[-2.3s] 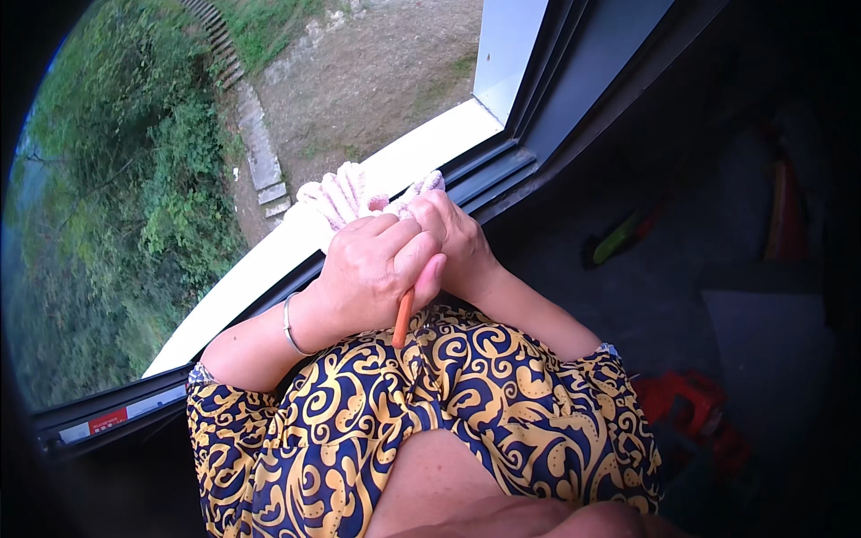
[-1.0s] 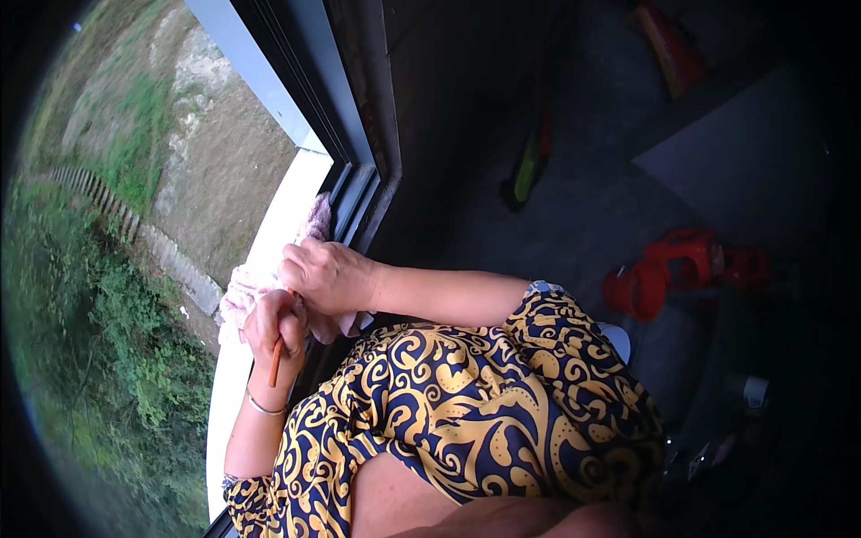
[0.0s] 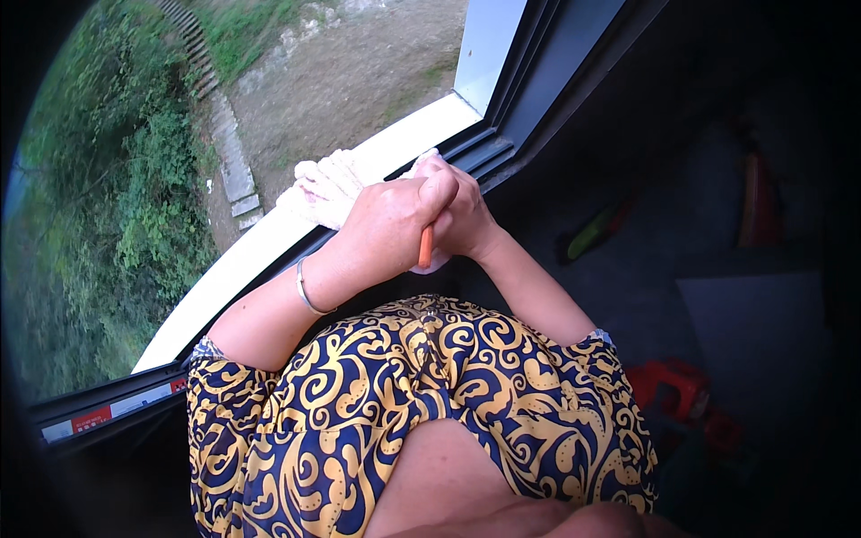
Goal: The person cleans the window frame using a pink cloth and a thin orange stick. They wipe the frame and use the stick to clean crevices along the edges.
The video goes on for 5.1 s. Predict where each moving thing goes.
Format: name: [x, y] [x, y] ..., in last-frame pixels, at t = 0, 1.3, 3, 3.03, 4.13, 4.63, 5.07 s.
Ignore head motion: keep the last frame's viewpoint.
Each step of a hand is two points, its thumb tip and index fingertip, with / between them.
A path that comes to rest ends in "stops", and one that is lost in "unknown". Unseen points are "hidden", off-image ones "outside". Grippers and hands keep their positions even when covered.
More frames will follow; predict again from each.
pink cloth: [339, 191] [419, 210] [393, 207] [393, 206] [311, 240] [358, 208] [304, 181]
thin orange stick: [426, 239] [371, 184] [389, 182] [391, 180] [328, 209] [378, 216] [376, 217]
left hand: [443, 210]/[441, 197] [414, 174]/[417, 176] [379, 189]/[386, 198] [380, 189]/[389, 199] [319, 217]/[317, 187] [379, 244]/[369, 196] [396, 230]/[385, 168]
right hand: [402, 205]/[425, 188] [407, 172]/[415, 159] [408, 167]/[399, 157] [408, 170]/[397, 162] [334, 221]/[346, 190] [371, 217]/[375, 187] [363, 205]/[382, 183]

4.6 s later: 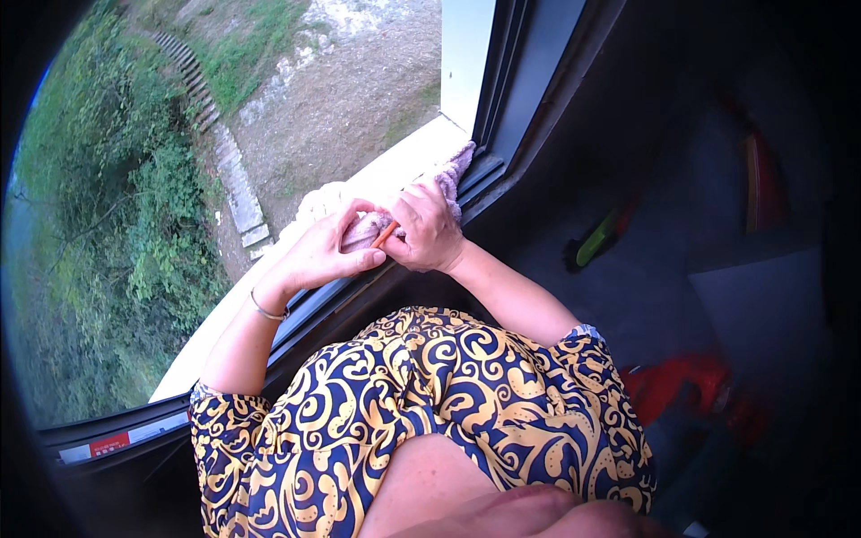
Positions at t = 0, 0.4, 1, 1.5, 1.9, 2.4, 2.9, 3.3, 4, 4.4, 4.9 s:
pink cloth: [366, 229] [309, 204] [331, 232] [322, 232] [342, 221] [314, 213] [328, 214] [312, 210] [321, 202] [374, 215] [388, 212]
thin orange stick: [386, 235] [384, 236] [428, 255] [406, 272] [447, 253] [380, 280] [410, 224] [347, 272] [402, 204] [362, 191] [355, 186]
left hand: [390, 263]/[376, 217] [405, 247]/[389, 185] [437, 237]/[437, 212] [420, 252]/[419, 235] [452, 233]/[442, 220] [402, 256]/[389, 245] [422, 206]/[422, 199] [363, 252]/[366, 246] [418, 182]/[416, 176] [345, 183]/[367, 186] [367, 162]/[375, 167]
right hand: [379, 237]/[381, 207] [370, 225]/[388, 201] [419, 214]/[426, 194] [407, 226]/[414, 204] [429, 200]/[444, 183] [392, 225]/[406, 205] [417, 191]/[434, 177] [378, 234]/[394, 212] [408, 175]/[423, 172] [382, 184]/[389, 167] [388, 175]/[399, 169]

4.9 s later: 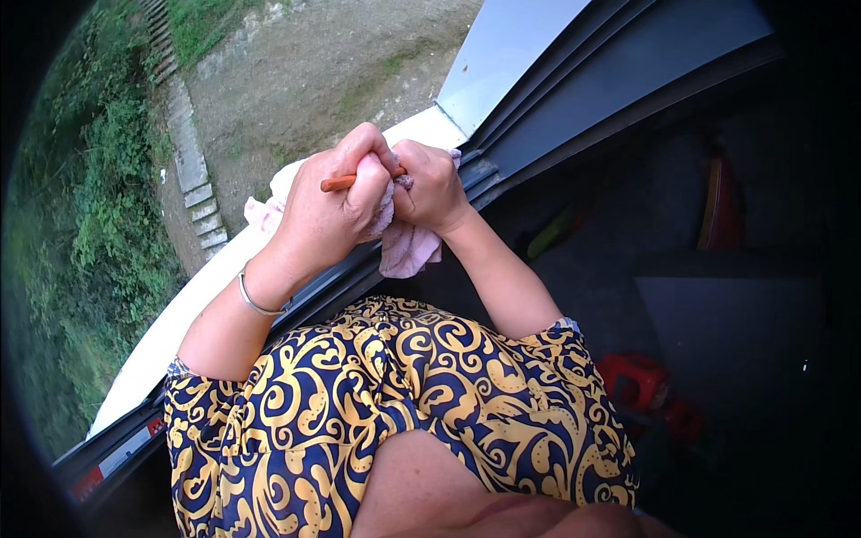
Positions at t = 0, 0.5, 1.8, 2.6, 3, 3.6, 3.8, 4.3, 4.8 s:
pink cloth: [385, 215] [398, 203] [359, 215] [386, 230] [368, 225] [334, 235] [312, 269] [391, 202] [394, 202]
thin orange stick: [350, 180] [361, 173] [347, 182] [341, 212] [322, 197] [322, 199] [292, 244] [358, 154] [362, 159]
left hand: [373, 159]/[378, 164] [390, 150]/[399, 153] [345, 165]/[361, 178] [370, 188]/[383, 195] [352, 179]/[369, 191] [314, 183]/[333, 192] [282, 224]/[305, 232] [385, 146]/[399, 157] [387, 151]/[398, 161]
right hand: [385, 170]/[399, 166] [396, 162]/[406, 156] [373, 183]/[378, 175] [395, 190]/[399, 187] [380, 185]/[386, 183] [349, 199]/[358, 196] [326, 229]/[335, 222] [402, 174]/[410, 168] [405, 166]/[404, 162]

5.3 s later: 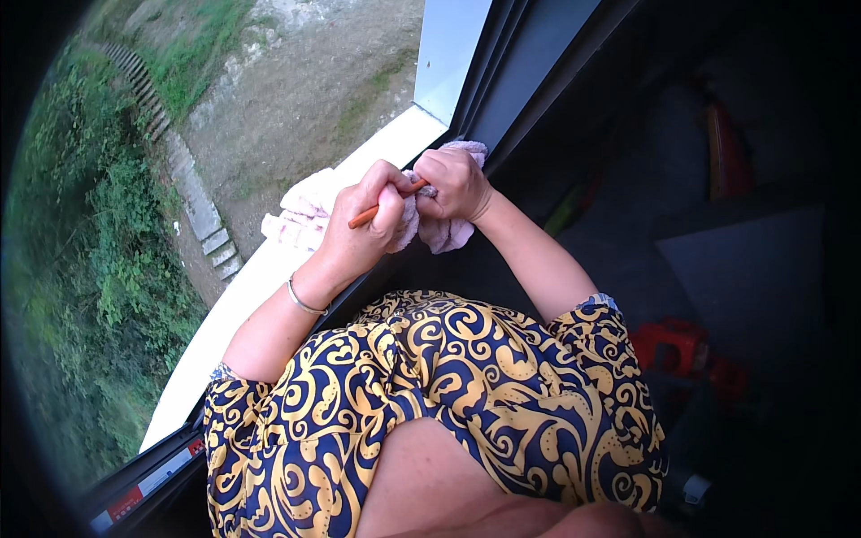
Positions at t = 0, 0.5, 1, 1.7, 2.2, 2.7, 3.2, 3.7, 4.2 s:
pink cloth: [405, 222] [400, 221] [322, 208] [341, 208] [337, 212] [368, 218] [388, 214] [383, 185] [396, 156]
thin orange stick: [401, 195] [368, 203] [381, 246] [389, 233] [417, 268] [449, 209] [469, 299] [455, 233] [354, 184]
left hand: [395, 192]/[401, 194] [385, 183]/[393, 184] [404, 226]/[402, 221] [388, 260]/[385, 251] [442, 240]/[433, 222] [458, 259]/[452, 250] [462, 290]/[465, 270] [450, 215]/[450, 206] [369, 176]/[380, 176]
right hand: [404, 199]/[425, 184] [396, 190]/[417, 177] [397, 214]/[413, 196] [380, 238]/[400, 214] [411, 210]/[425, 191] [453, 167]/[425, 183] [438, 189]/[424, 199] [446, 140]/[425, 150] [413, 144]/[395, 149]

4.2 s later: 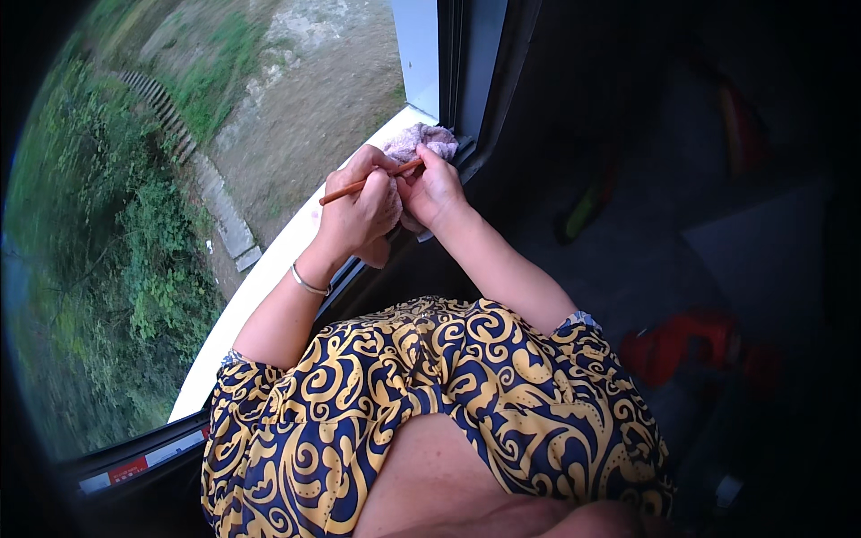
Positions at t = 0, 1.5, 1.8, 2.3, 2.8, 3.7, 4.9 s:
pink cloth: [406, 152] [406, 168] [403, 188] [395, 193] [415, 171] [401, 116] [291, 189]
thin orange stick: [366, 183] [379, 199] [390, 163] [369, 221] [433, 241] [403, 200] [397, 110]
left hand: [376, 171]/[389, 171] [370, 192]/[385, 188] [384, 155]/[395, 158] [360, 222]/[374, 211] [450, 213]/[440, 197] [405, 207]/[379, 148] [225, 122]/[247, 124]
right hand: [425, 141]/[407, 148] [426, 145]/[411, 165] [440, 131]/[421, 146] [432, 170]/[409, 190] [449, 145]/[426, 154] [419, 99]/[413, 111] [423, 125]/[437, 137]

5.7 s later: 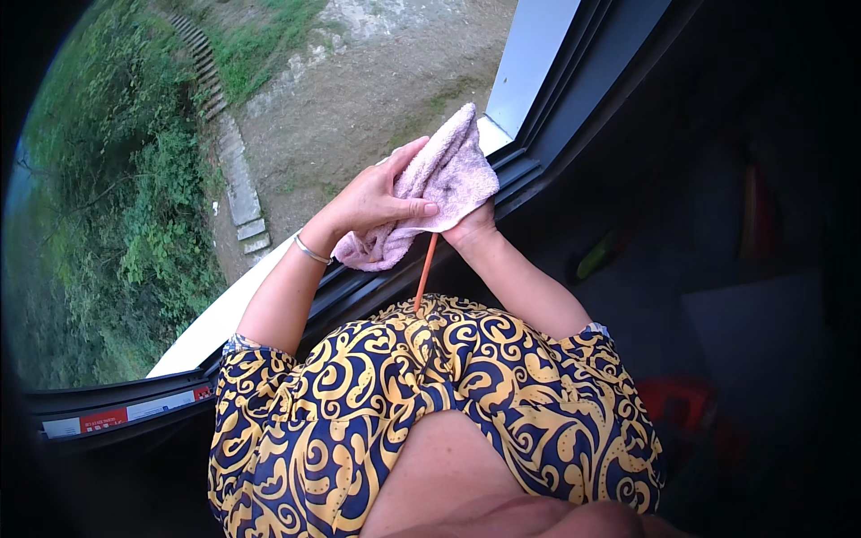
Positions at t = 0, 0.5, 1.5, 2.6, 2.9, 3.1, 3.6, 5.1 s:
pink cloth: [433, 182] [404, 164] [394, 188] [406, 226] [441, 198] [435, 200] [446, 150] [415, 176]
thin orange stick: [428, 262] [465, 263] [460, 257] hidden hidden hidden hidden hidden
left hand: [434, 213]/[426, 142] [399, 119]/[401, 108] [373, 135]/[384, 107] [511, 128]/[500, 136] [458, 223]/[454, 157] [429, 231]/[453, 154] [442, 119]/[443, 133] [339, 235]/[367, 186]
right hand: [465, 146]/[438, 135] [437, 198]/[428, 218] [391, 201]/[378, 168] [423, 189]/[410, 180] [467, 177]/[429, 170] [470, 163]/[426, 157] [467, 131]/[432, 121] [422, 167]/[406, 183]

